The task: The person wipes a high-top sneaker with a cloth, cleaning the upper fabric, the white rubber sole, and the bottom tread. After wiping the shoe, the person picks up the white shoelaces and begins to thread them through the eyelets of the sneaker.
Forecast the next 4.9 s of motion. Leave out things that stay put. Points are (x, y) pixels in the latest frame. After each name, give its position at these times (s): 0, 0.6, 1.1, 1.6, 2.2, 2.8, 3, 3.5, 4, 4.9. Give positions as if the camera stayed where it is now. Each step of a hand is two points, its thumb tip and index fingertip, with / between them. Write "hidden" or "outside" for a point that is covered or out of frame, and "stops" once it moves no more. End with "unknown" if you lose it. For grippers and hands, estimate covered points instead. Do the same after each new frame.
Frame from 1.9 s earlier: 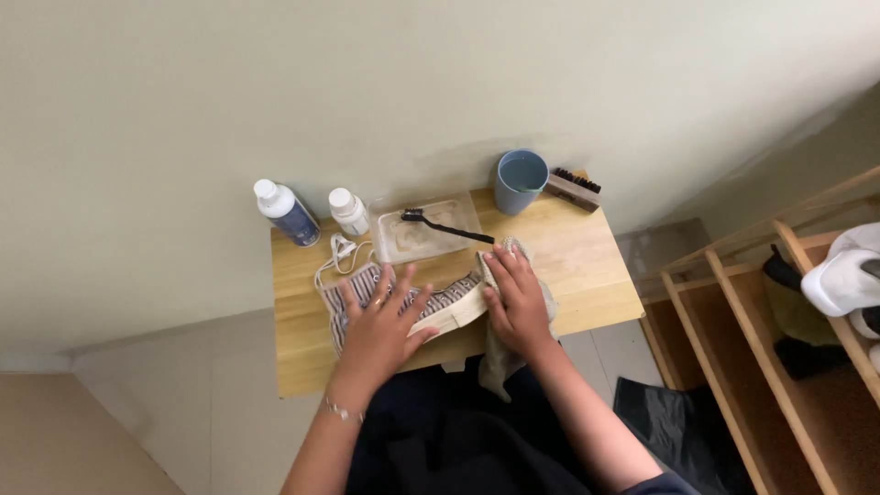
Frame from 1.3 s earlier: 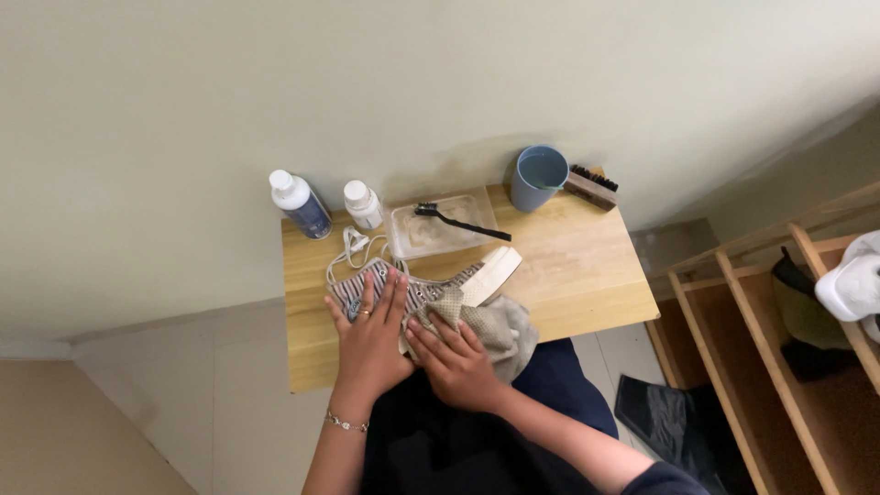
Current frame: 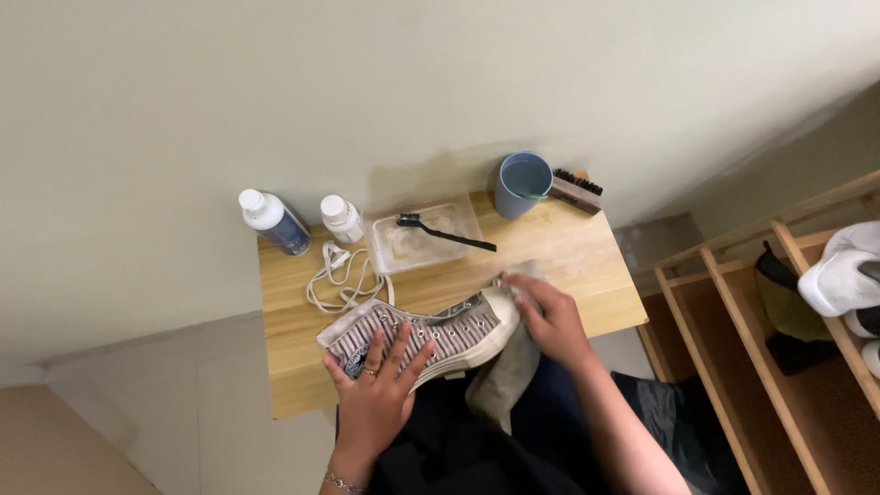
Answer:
striped high-top sneaker: (419, 337) (409, 347) (409, 335) (406, 329) (396, 333) (392, 344) (372, 353) (385, 369) (480, 321) (470, 316)
grey-beige cloth: (512, 351) (524, 329) (534, 332) (519, 320) (480, 302) (489, 329) (469, 330) (472, 382) (515, 369) (502, 366)
left hand: (411, 391)/(434, 342) (449, 391)/(431, 349) (497, 389)/(461, 320) (484, 388)/(449, 320) (440, 387)/(422, 335) (414, 403)/(393, 357) (432, 410)/(359, 379) outside/(363, 399) (447, 458)/(459, 347) (456, 406)/(449, 359)
right hand: (517, 296)/(505, 279) (492, 331)/(480, 319) (512, 369)/(496, 355) (489, 351)/(477, 338) (435, 334)/(425, 315) (445, 368)/(433, 343) (425, 367)/(413, 344) (467, 442)/(444, 426) (475, 409)/(462, 392) (520, 305)/(516, 291)

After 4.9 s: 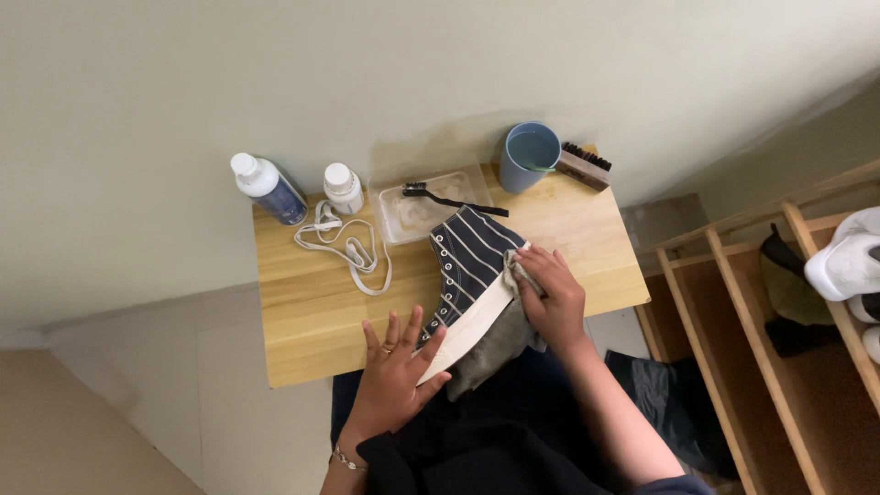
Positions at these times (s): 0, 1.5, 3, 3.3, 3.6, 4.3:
striped high-top sneaker: (467, 286) (478, 277) (482, 271) (479, 271) (479, 276) (477, 279)
grey-beige cloth: (498, 337) (491, 345) (515, 331) (506, 338) (519, 328) (522, 311)
left hand: (450, 375)/(444, 328) (448, 363)/(437, 312) (459, 355)/(445, 311) (456, 355)/(444, 316) (452, 360)/(438, 323) (433, 361)/(423, 329)
right hand: (519, 276)/(515, 261) (515, 290)/(511, 273) (549, 245)/(543, 238) (532, 275)/(522, 266) (545, 241)/(535, 244) (472, 336)/(460, 328)

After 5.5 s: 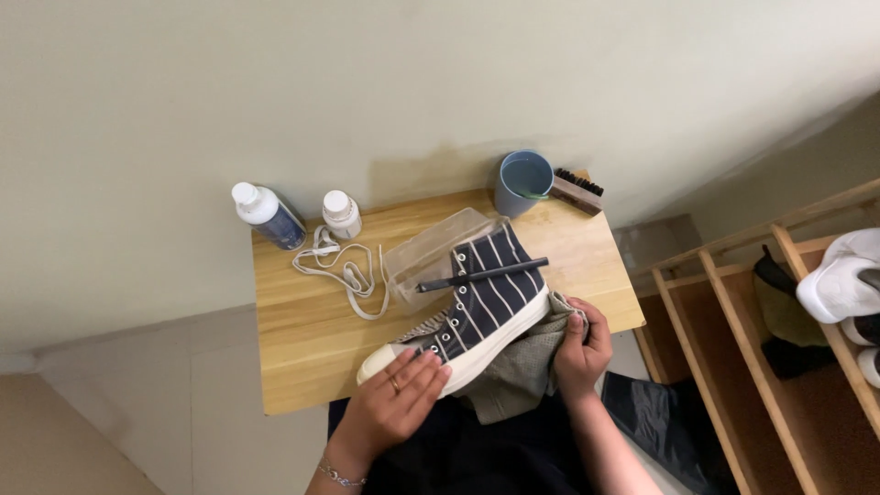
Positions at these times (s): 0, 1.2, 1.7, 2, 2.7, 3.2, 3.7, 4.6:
striped high-top sneaker: (474, 313) (449, 364) (427, 365) (373, 327) (385, 302) (403, 286) (469, 283) (583, 285)
grey-beige cloth: (523, 364) (543, 350) (519, 347) (529, 341) (474, 370) (481, 338) (486, 390) (475, 356)
black toothbrush-style brush: (481, 275) (494, 255) (454, 237) stops
clear plastic tray: (433, 256) (433, 256) (421, 240) stops
left hand: (438, 378)/(449, 371) (401, 439)/(414, 428) (372, 458)/(386, 435) (336, 441)/(319, 416) (352, 401)/(331, 393) (366, 389)/(349, 375) (407, 371)/(409, 344) (512, 321)/(530, 304)
right hand: (577, 315)/(573, 306) (553, 257)/(551, 254) (496, 251)/(507, 229) (564, 241)/(581, 246) (459, 318)/(440, 306) (411, 350)/(404, 344) (435, 348)/(420, 327) (606, 321)/(622, 291)

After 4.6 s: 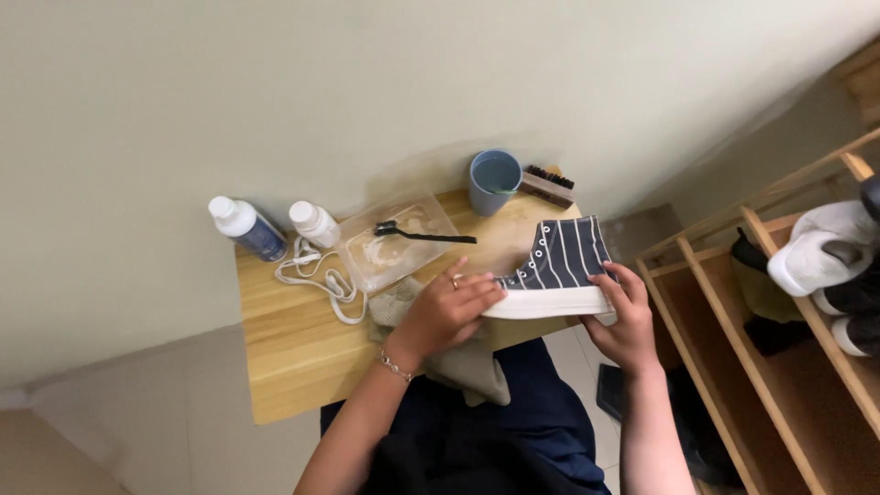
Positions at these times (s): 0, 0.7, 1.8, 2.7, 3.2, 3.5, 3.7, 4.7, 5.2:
striped high-top sneaker: (557, 275) (530, 265) stops
grey-beige cloth: (454, 357) (454, 357) (415, 326) (396, 327) (392, 317) (389, 353) (410, 369) (421, 322) (401, 319)
white shoelace: (322, 276) (322, 276) (322, 276) (322, 276) (322, 276) (322, 276) (322, 276) (308, 273) (306, 267)
left hand: (488, 313)/(503, 295) (414, 311)/(411, 286) (397, 332)/(400, 322) (359, 354)/(366, 320) (358, 354)/(358, 323) (339, 356)/(344, 326) (330, 363)/(335, 329) (366, 315)/(363, 281) (348, 318)/(359, 278)
right hand: (581, 308)/(592, 277) (545, 300)/(577, 268) (426, 328)/(422, 321) (408, 360)/(402, 352) (394, 353)/(387, 309) (416, 371)/(392, 358) (437, 367)/(420, 361) (409, 340)/(393, 310) (373, 367)/(359, 346)

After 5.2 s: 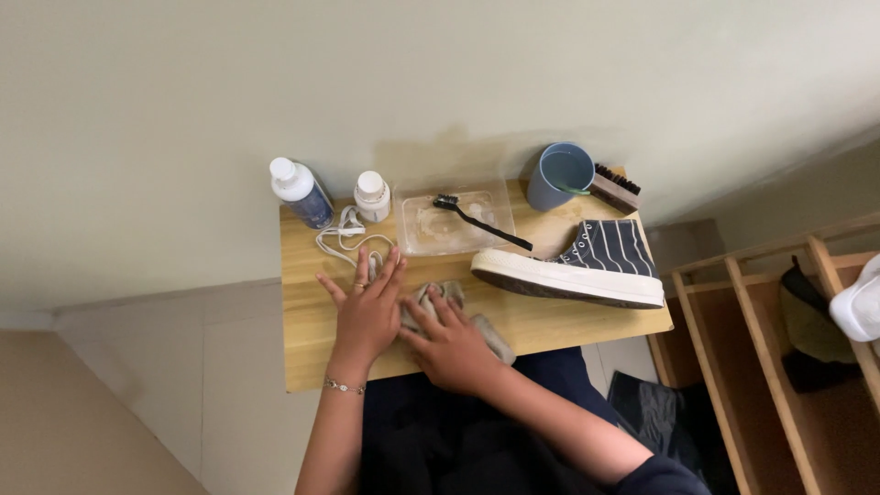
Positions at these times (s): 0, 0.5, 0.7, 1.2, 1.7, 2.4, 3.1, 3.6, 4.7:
striped high-top sneaker: (583, 269) (583, 269) (583, 269) (583, 269) (583, 269) (583, 277) (582, 282) (585, 280) (520, 337)
grey-beige cloth: (447, 309) (541, 332) (577, 328) (444, 292) (485, 358) (671, 335) (656, 298) (544, 313) (638, 319)
white shoelace: (352, 241) (362, 256) stops
left hand: (390, 300)/(407, 261) (395, 321)/(401, 294) (402, 324)/(405, 295) (392, 343)/(390, 294) (401, 331)/(392, 294) (501, 311)/(510, 270) (514, 330)/(523, 299) (505, 335)/(502, 299) (446, 350)/(438, 323)
right hand: (412, 353)/(399, 330) (540, 374)/(519, 338) (558, 360)/(549, 322) (417, 317)/(399, 290) (466, 396)/(459, 390) (688, 330)/(724, 300) (647, 302)/(656, 273) (519, 346)/(510, 330) (614, 309)/(643, 270)

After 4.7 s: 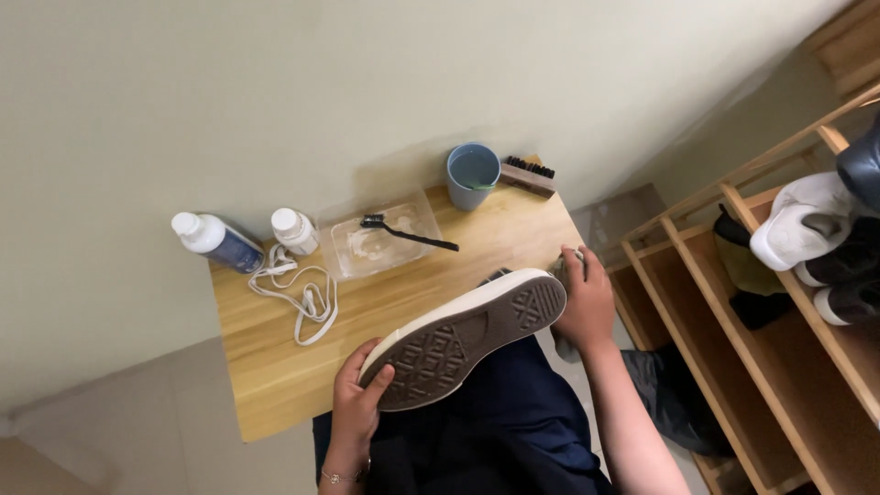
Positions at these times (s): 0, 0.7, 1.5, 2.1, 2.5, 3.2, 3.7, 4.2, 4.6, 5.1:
striped high-top sneaker: (465, 337) (442, 312) (427, 314) (459, 305) (441, 315) (442, 305) (448, 306) (439, 317) (444, 320) (451, 310)
grey-beige cloth: (569, 296) (539, 292) (480, 275) (428, 338) (499, 300) (448, 320) (419, 343) (527, 311) (535, 315) (549, 290)
left hand: (390, 365)/(381, 341) (369, 351)/(380, 335) (378, 353)/(377, 320) (372, 351)/(383, 328) (375, 353)/(389, 334) (377, 354)/(384, 325) (370, 352)/(365, 318) (399, 377)/(372, 332) (417, 395)/(370, 359) (415, 380)/(380, 338)
right hand: (547, 291)/(564, 249) (549, 285)/(573, 262) (474, 295)/(471, 276) (429, 373)/(415, 367) (516, 300)/(501, 283) (456, 345)/(439, 341) (430, 376)/(417, 377) (540, 295)/(536, 271) (553, 298)/(566, 276) (565, 298)/(568, 277)

